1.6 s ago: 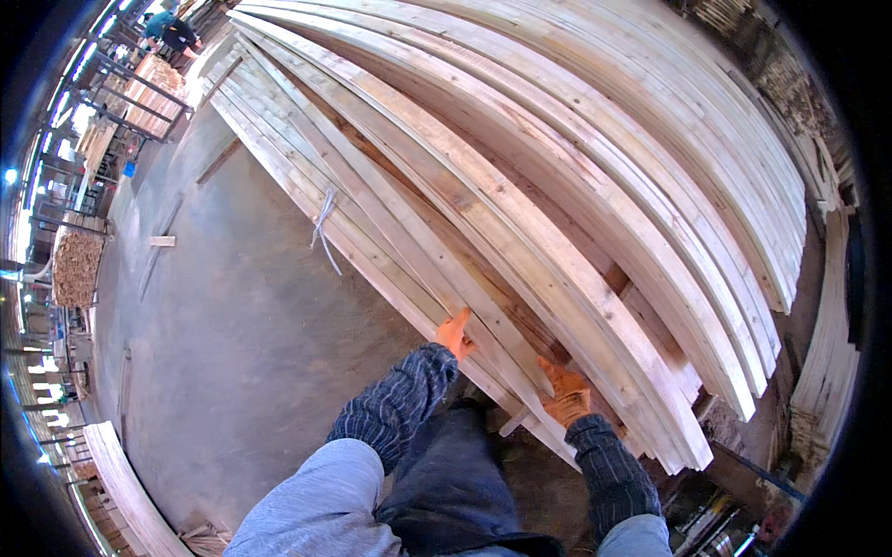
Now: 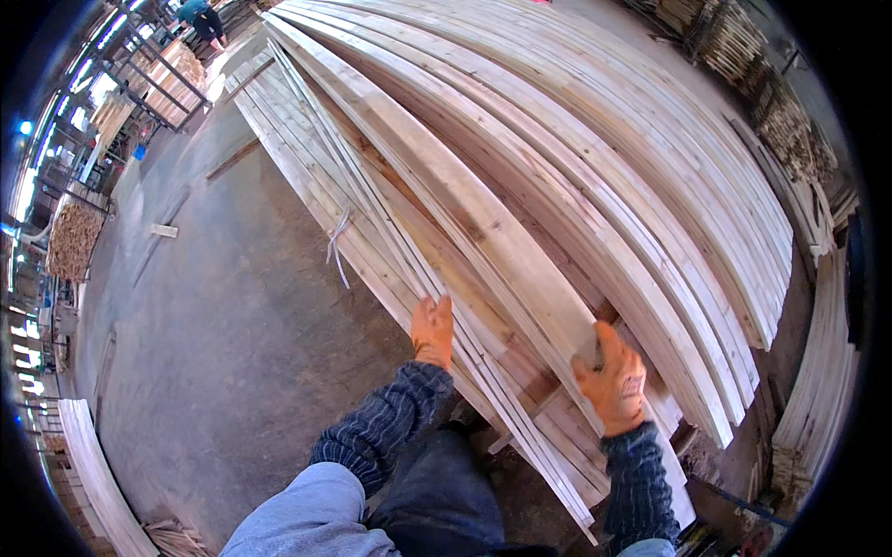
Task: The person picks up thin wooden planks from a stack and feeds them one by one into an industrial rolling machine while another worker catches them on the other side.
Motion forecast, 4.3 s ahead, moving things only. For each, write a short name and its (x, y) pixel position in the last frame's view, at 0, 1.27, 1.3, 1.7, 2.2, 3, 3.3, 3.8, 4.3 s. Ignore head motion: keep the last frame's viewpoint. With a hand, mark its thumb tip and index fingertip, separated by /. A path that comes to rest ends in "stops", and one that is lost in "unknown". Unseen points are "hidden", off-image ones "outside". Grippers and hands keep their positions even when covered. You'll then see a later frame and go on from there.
bundle of thin pale wooden planks: (404, 265) (424, 295) (423, 293) (406, 267) (419, 280) outside outside outside outside
bundle of thin pale wooden planks: (453, 188) (494, 213) stops
left hand: (449, 297)/(438, 293) (445, 320)/(418, 317) (441, 317)/(415, 314) (449, 320)/(423, 318) (386, 304)/(398, 261) (418, 372)/(440, 355) (502, 493)/(538, 482) (513, 507)/(550, 505) (494, 470)/(529, 458)
right hand: (574, 364)/(596, 330) (486, 387)/(494, 365) (488, 389)/(496, 367) (463, 381)/(493, 344) (532, 480)/(559, 444) outside outside outside/(609, 551) outside/(625, 552)

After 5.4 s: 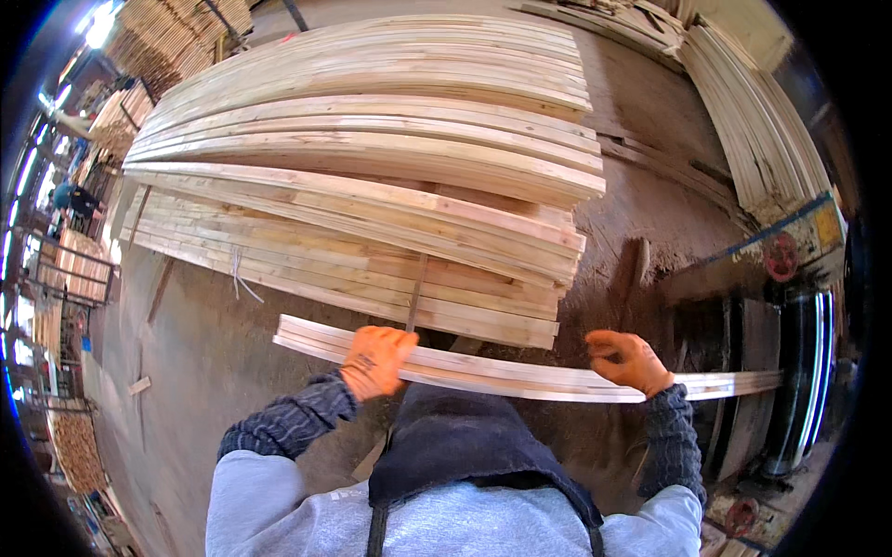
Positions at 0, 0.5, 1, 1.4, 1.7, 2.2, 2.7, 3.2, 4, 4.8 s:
bundle of thin pale wooden planks: (544, 383) (538, 360) (679, 276) (679, 276) (679, 276) (679, 276) hidden hidden hidden hidden
bundle of thin pale wooden planks: (362, 195) (362, 195) (325, 182) (311, 175) (327, 182) (381, 189) (374, 173) (279, 188) (325, 229) (574, 346)
left hand: (407, 378)/(413, 340) (476, 395)/(498, 348) (499, 370)/(513, 352) (345, 194)/(343, 200) (366, 196)/(365, 207) (372, 203)/(367, 203) (351, 183)/(367, 192) (439, 247)/(445, 248) (279, 238)/(293, 205) (422, 336)/(434, 304)
right hand: (596, 368)/(592, 336) (491, 241)/(480, 195) (495, 243)/(486, 206) (502, 235)/(492, 199) (486, 236)/(491, 213) (576, 241)/(579, 249) (587, 216)/(587, 237) (347, 203)/(352, 212) (568, 366)/(574, 320) (602, 379)/(613, 321)

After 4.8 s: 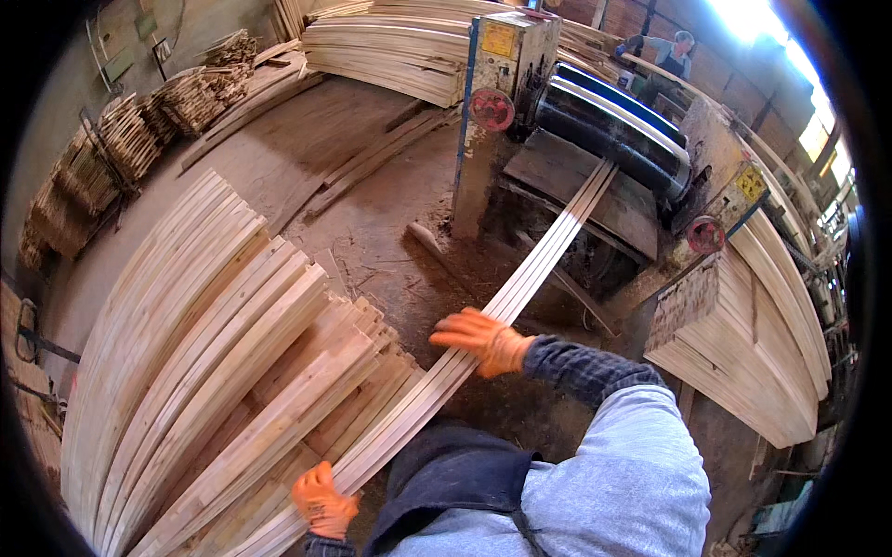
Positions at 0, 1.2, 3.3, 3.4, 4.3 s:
bundle of thin pale wooden planks: (418, 404) (472, 379) (515, 276) stops
bundle of thin pale wooden planks: (265, 432) (265, 432) (259, 449) (259, 454) (275, 509)
left hand: (358, 496)/(334, 475) (407, 474)/(377, 448) (372, 449)/(353, 432) (337, 453)/(321, 444) (267, 492)/(266, 487)
right hand: (483, 364)/(432, 337) (435, 427)/(392, 424) (378, 320)/(390, 315) (374, 314)/(387, 311) (318, 415)/(326, 404)

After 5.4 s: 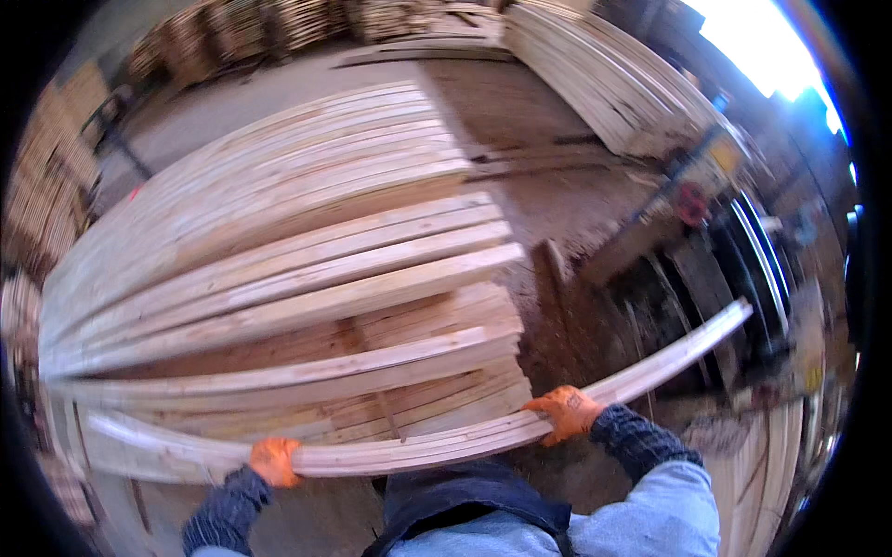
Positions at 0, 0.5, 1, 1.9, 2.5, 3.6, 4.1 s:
bundle of thin pale wooden planks: (411, 451) (541, 437) (580, 425) (573, 416) (524, 458) (549, 443) (631, 362)
left hand: (305, 478)/(295, 455) (305, 477)/(300, 463) (458, 473)/(455, 449) (456, 469)/(447, 437) (422, 509)/(401, 469) (499, 477)/(494, 447) (550, 430)/(549, 427)
right hand: (545, 442)/(525, 407) (570, 439)/(553, 406) (605, 403)/(590, 374) (587, 397)/(577, 370) (599, 407)/(579, 389) (432, 364)/(406, 339) (432, 363)/(413, 334)

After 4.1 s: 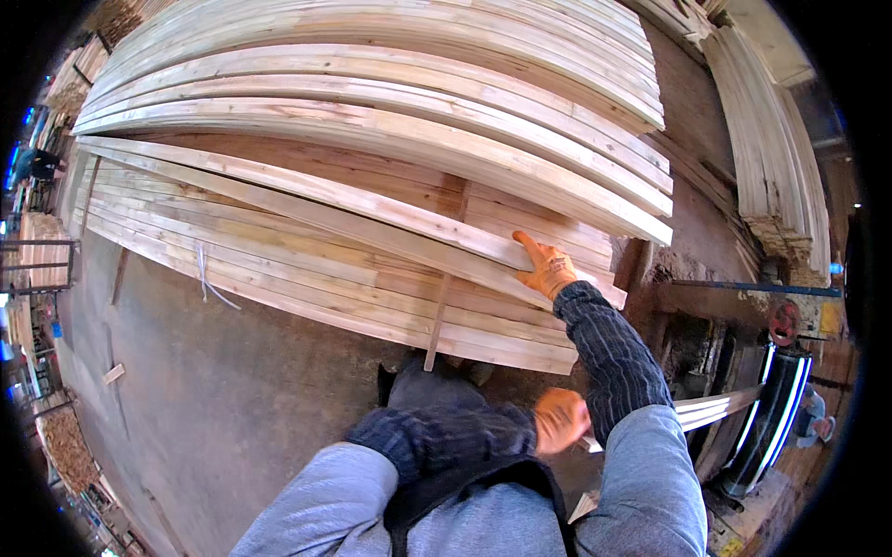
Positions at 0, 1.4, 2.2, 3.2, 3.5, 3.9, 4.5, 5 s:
bundle of thin pale wooden planks: (355, 206) (402, 213) (418, 219) (228, 236) (250, 236) (415, 325) (622, 414) (642, 431)
left hand: (586, 421)/(584, 416) (389, 220)/(345, 212) (365, 220)/(367, 232) (498, 354)/(505, 352) (353, 316)/(354, 265) (267, 281)/(299, 228) (343, 333)/(347, 291) (538, 415)/(566, 382)
right hand: (518, 275)/(518, 234) (587, 282)/(611, 264) (616, 268)/(605, 277) (338, 286)/(345, 256) (484, 357)/(483, 317) (575, 421)/(582, 374) (639, 421)/(650, 388) (595, 410)/(604, 378)

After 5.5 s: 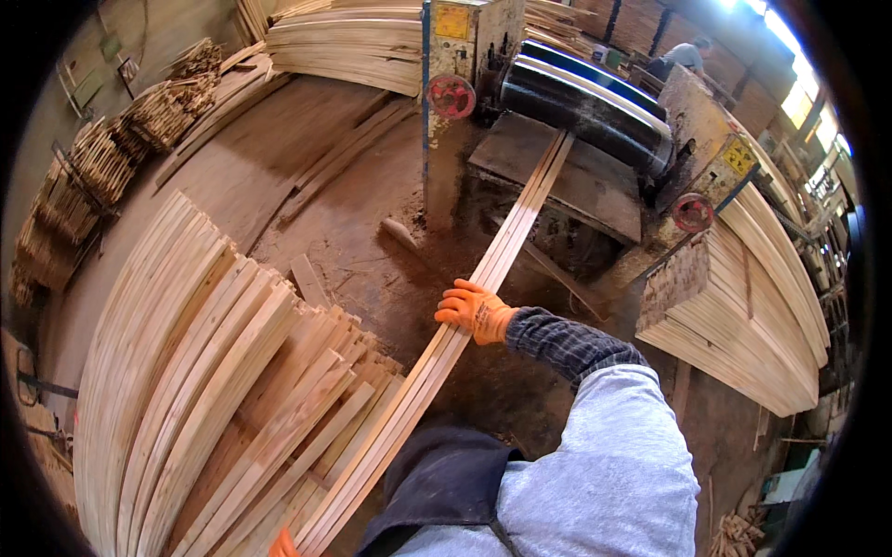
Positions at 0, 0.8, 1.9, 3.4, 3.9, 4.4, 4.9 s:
bundle of thin pale wooden planks: (435, 365) (462, 324) (433, 394) (440, 217) hidden hidden hidden
bundle of thin pale wooden planks: (258, 446) (258, 446) (258, 446) (255, 500) (243, 535) (231, 556) outside
left hand: (325, 550)/(291, 532) (317, 541)/(295, 539) (402, 478)/(364, 447) (242, 518)/(252, 517) (310, 499)/(297, 492) (236, 545)/(244, 533) (285, 535)/(281, 537)
right hand: (471, 326)/(436, 316) (458, 357)/(423, 350) (380, 416)/(368, 410) (373, 346)/(379, 352) (316, 505)/(286, 483) (376, 441)/(333, 430) (433, 412)/(388, 406)

